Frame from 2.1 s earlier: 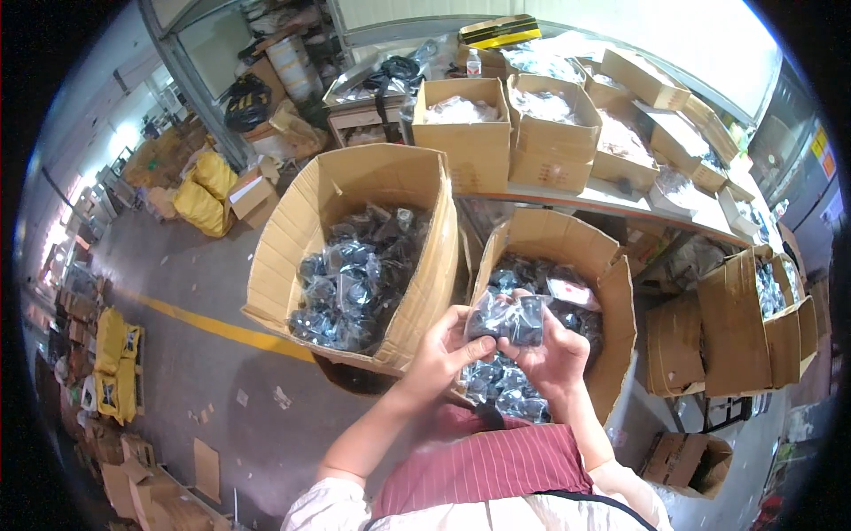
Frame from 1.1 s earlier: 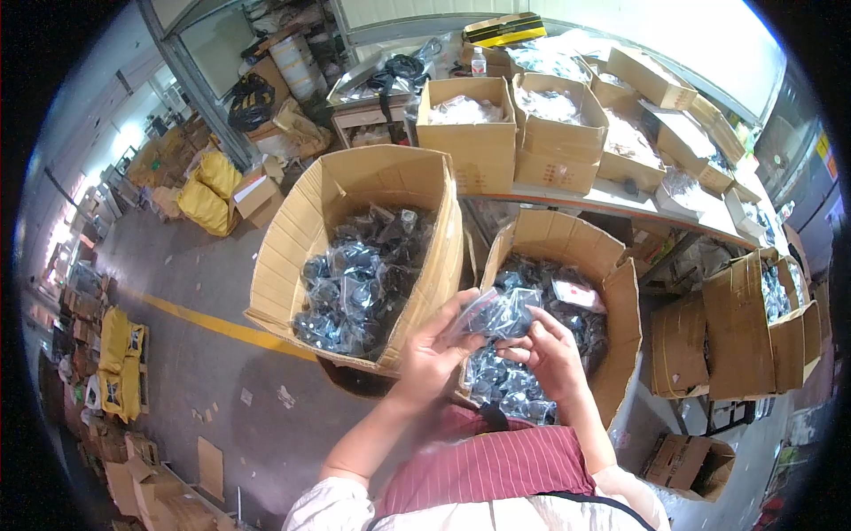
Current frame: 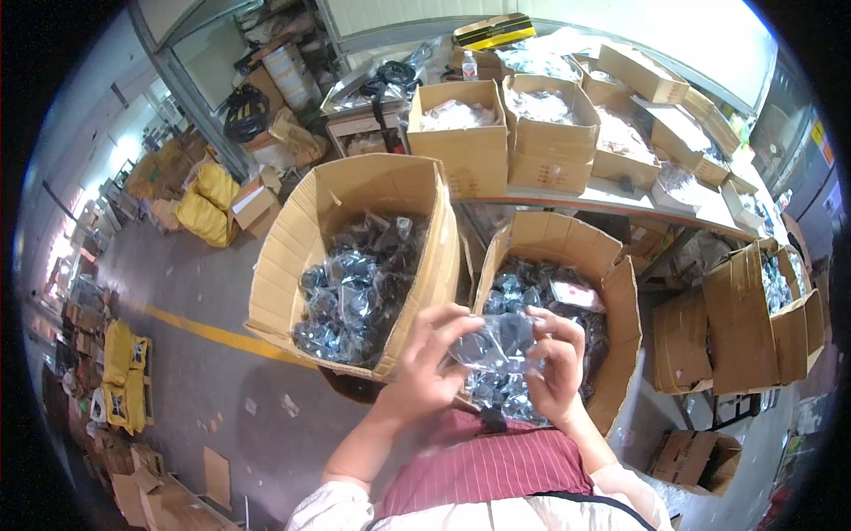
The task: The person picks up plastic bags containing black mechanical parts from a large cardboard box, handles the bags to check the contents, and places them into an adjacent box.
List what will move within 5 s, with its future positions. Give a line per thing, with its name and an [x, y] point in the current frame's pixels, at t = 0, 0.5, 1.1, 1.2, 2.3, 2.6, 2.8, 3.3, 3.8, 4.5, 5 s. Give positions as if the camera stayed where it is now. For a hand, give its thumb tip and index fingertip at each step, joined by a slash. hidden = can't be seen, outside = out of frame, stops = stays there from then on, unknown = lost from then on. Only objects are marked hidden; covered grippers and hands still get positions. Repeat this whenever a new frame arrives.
clear bag of black parts: [495, 344] [378, 293] [378, 293] [378, 293] hidden hidden hidden hidden hidden hidden hidden
clear bag of black parts: hidden hidden [547, 380] [551, 358] [531, 341] [520, 346] [519, 349] [513, 337] hidden hidden hidden
clear bag of black parts: hidden hidden hidden [551, 388] [505, 396] [496, 399] [498, 404] [496, 400] [437, 334] [511, 331] [514, 337]
left hand: [463, 353]/[470, 319] [406, 321]/[397, 298] [386, 326]/[392, 314] [423, 349]/[433, 339] [514, 368]/[520, 346] [505, 368]/[513, 346] [506, 380]/[517, 352] [503, 365]/[510, 343] [396, 288]/[426, 280] [501, 352]/[494, 303] [499, 353]/[485, 302]
right hand: [526, 355]/[530, 346] [539, 401]/[552, 371] [553, 387]/[550, 371] [558, 372]/[558, 352] [552, 365]/[570, 332] [551, 363]/[562, 331] [557, 357]/[553, 334] [545, 351]/[544, 328] [525, 345]/[527, 304] [530, 354]/[536, 311] [533, 363]/[542, 313]

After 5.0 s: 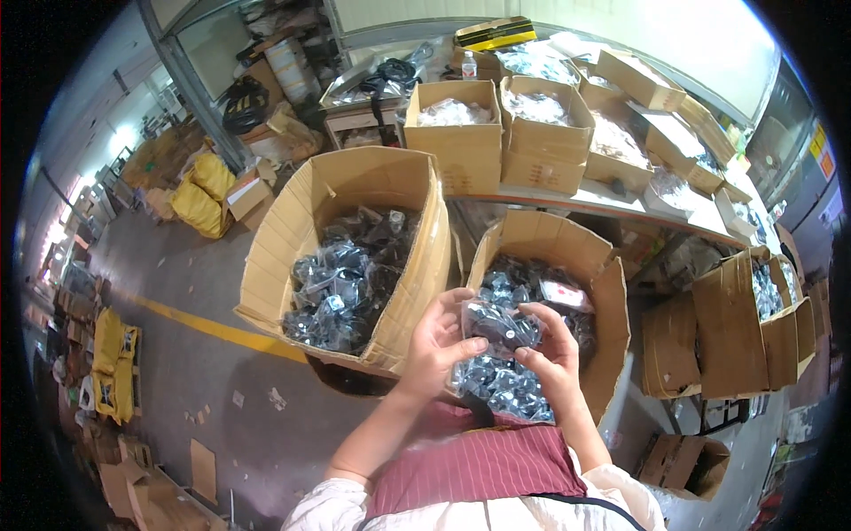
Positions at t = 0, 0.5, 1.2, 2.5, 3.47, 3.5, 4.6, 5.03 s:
clear bag of black parts: [500, 328] [450, 299] hidden hidden hidden hidden hidden hidden
clear bag of black parts: hidden hidden hidden [522, 342] [362, 263] [327, 261] hidden hidden
left hand: [484, 343]/[472, 293] [403, 303]/[414, 275] [429, 335]/[439, 320] [507, 344]/[509, 311] [382, 295]/[397, 265] [353, 290]/[386, 259] [520, 352]/[523, 324] [511, 349]/[519, 314]
right hand: [519, 354]/[528, 305] [539, 316]/[536, 300] [549, 390]/[550, 364] [541, 372]/[555, 327] [552, 383]/[574, 358] [546, 393]/[564, 366] [559, 367]/[565, 342] [557, 360]/[556, 333]

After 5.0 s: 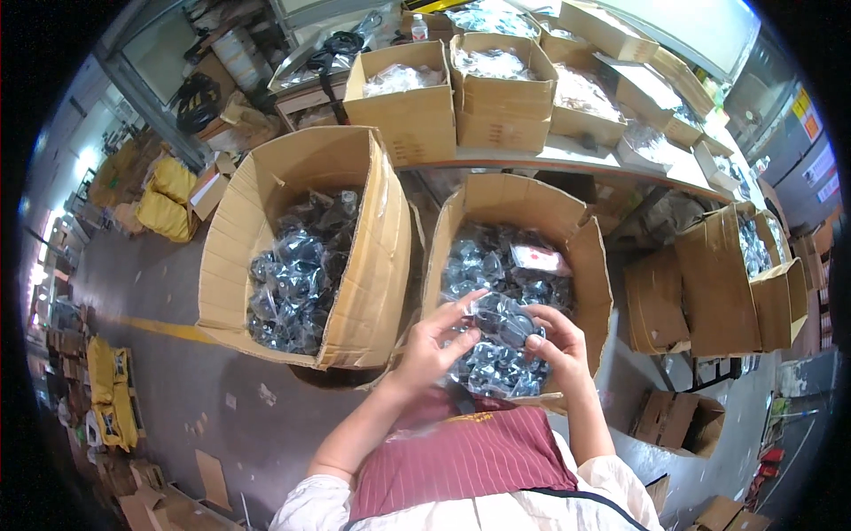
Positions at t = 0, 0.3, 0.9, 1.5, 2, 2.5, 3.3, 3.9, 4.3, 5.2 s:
clear bag of black parts: [505, 321] [499, 326] [436, 302] [244, 284] stops
clear bag of black parts: hidden hidden hidden [558, 290] [526, 308] [514, 326] [317, 250] hidden hidden hidden
clear bag of black parts: hidden hidden hidden hidden hidden hidden hidden hidden [504, 339] [479, 331]
clear bag of black parts: hidden hidden hidden hidden hidden hidden hidden hidden [517, 329] [518, 348]
left hand: [477, 336]/[482, 296] [478, 343]/[484, 298] [416, 322]/[396, 276] [330, 307]/[343, 289] [472, 347]/[467, 320] [493, 340]/[496, 315] [332, 295]/[368, 267] [425, 320]/[459, 309] [453, 334]/[460, 328] [488, 335]/[488, 303]
right hand: [530, 343]/[527, 312] [520, 352]/[515, 312] [532, 303]/[544, 270] [551, 320]/[551, 297] [538, 320]/[535, 300] [549, 322]/[542, 318] [524, 297]/[527, 292] [514, 371]/[526, 339] [515, 346]/[520, 325] [512, 353]/[507, 315]

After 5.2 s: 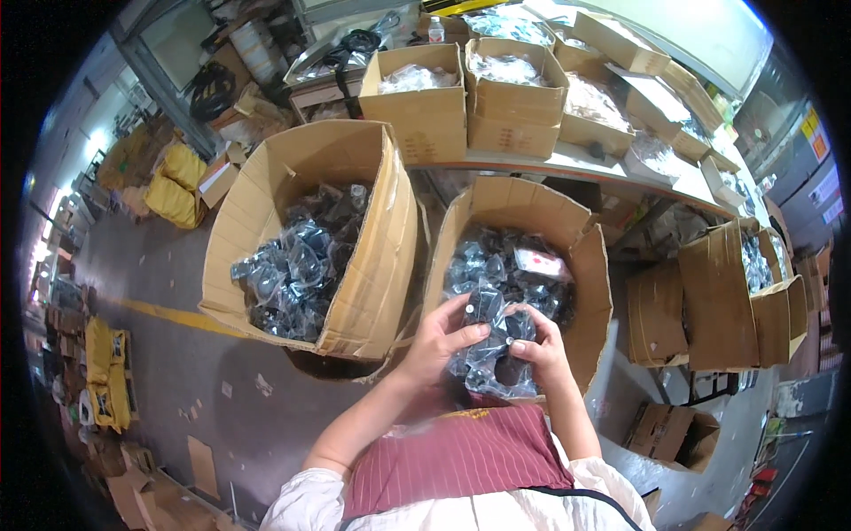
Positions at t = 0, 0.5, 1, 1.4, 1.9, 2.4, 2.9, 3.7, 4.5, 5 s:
clear bag of black parts: [479, 325] [467, 316] [443, 313] [459, 314] [442, 308] [415, 318] [403, 314] [434, 316] [232, 253] hidden
clear bag of black parts: [516, 345] [519, 324] [526, 330] [520, 320] [493, 318] [457, 317] [294, 255] hidden hidden hidden
left hand: [487, 330]/[488, 299] [470, 324]/[457, 290] [429, 320]/[451, 294] [478, 348]/[477, 299] [460, 326]/[463, 299] [424, 316]/[436, 299] [400, 357]/[416, 300] [408, 347]/[425, 302] [298, 281]/[322, 254] [317, 294]/[325, 274]
right hand: [509, 349]/[507, 312] [511, 343]/[529, 302] [544, 331]/[545, 291] [522, 334]/[536, 280] [516, 317]/[515, 281] [497, 305]/[487, 275] [402, 305]/[376, 230] [467, 334]/[472, 285] [487, 321]/[492, 298] [469, 381]/[482, 360]

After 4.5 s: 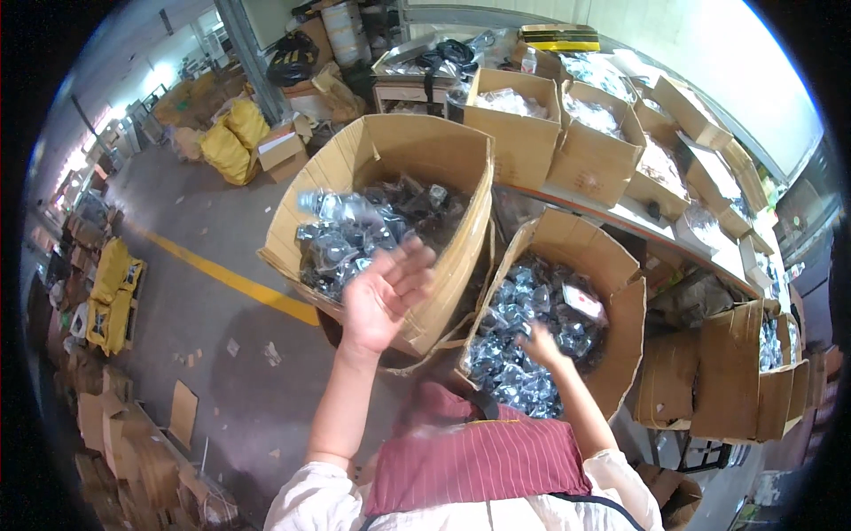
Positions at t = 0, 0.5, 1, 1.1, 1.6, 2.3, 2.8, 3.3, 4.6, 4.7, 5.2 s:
clear bag of black parts: hidden hidden [514, 316] [515, 306] [464, 288] [439, 268] [441, 256] [444, 253] hidden hidden hidden
left hand: [394, 254]/[424, 237] [409, 272]/[422, 256] [431, 285]/[439, 264] [440, 290]/[445, 265] [447, 303]/[445, 264] [423, 282]/[424, 254] [415, 265]/[433, 260] [403, 249]/[442, 272] [389, 257]/[405, 248] [392, 256]/[406, 248] [398, 261]/[405, 251]
right hand: [527, 346]/[536, 326] [492, 399]/[506, 383] [526, 323]/[521, 308] [532, 319]/[524, 294] [485, 326]/[490, 268] [479, 301]/[479, 263] [486, 275]/[477, 260] [474, 260]/[469, 245] [513, 430]/[522, 410] [518, 429]/[523, 411] [523, 417]/[523, 408]

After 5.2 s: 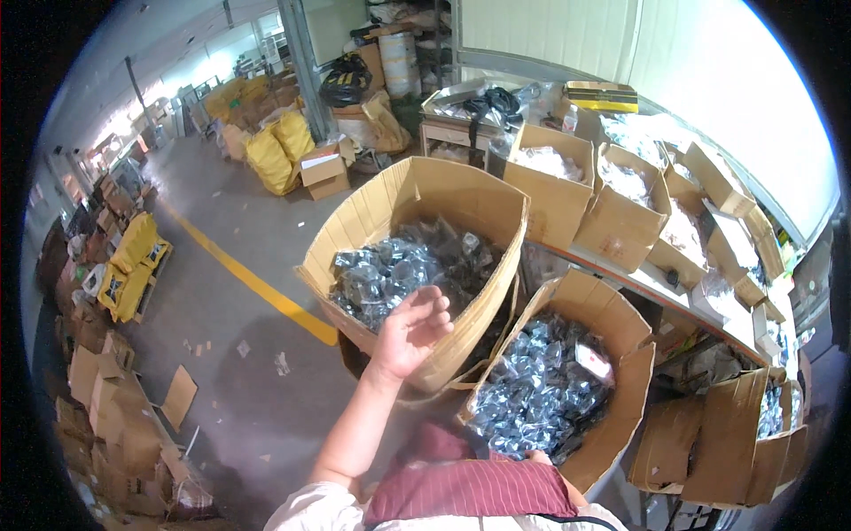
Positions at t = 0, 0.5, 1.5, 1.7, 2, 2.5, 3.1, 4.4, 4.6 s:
clear bag of black parts: hidden [577, 375] [508, 358] [494, 354] [488, 357] [491, 336] hidden hidden hidden
clear bag of black parts: hidden [573, 368] [499, 329] [516, 327] [519, 326] [530, 324] [515, 346] [457, 307] [404, 240]
clear bag of black parts: hidden [577, 417] [512, 417] [520, 420] [522, 422] [532, 416] [534, 439] [511, 451] [502, 444]
left hand: [426, 301]/[434, 293] [449, 315]/[460, 308] [491, 372]/[487, 341] [481, 357]/[479, 332] [472, 352]/[475, 330] [450, 340]/[456, 313] [493, 341]/[500, 318] [443, 320]/[437, 278] [375, 241]/[406, 243]
right hand: [518, 463]/[519, 455] [576, 404]/[565, 367] [512, 384]/[505, 351] [525, 379]/[517, 342] [530, 371]/[527, 345] [532, 369]/[534, 342] [532, 380]/[528, 338] [506, 407]/[491, 398] [513, 394]/[493, 389]

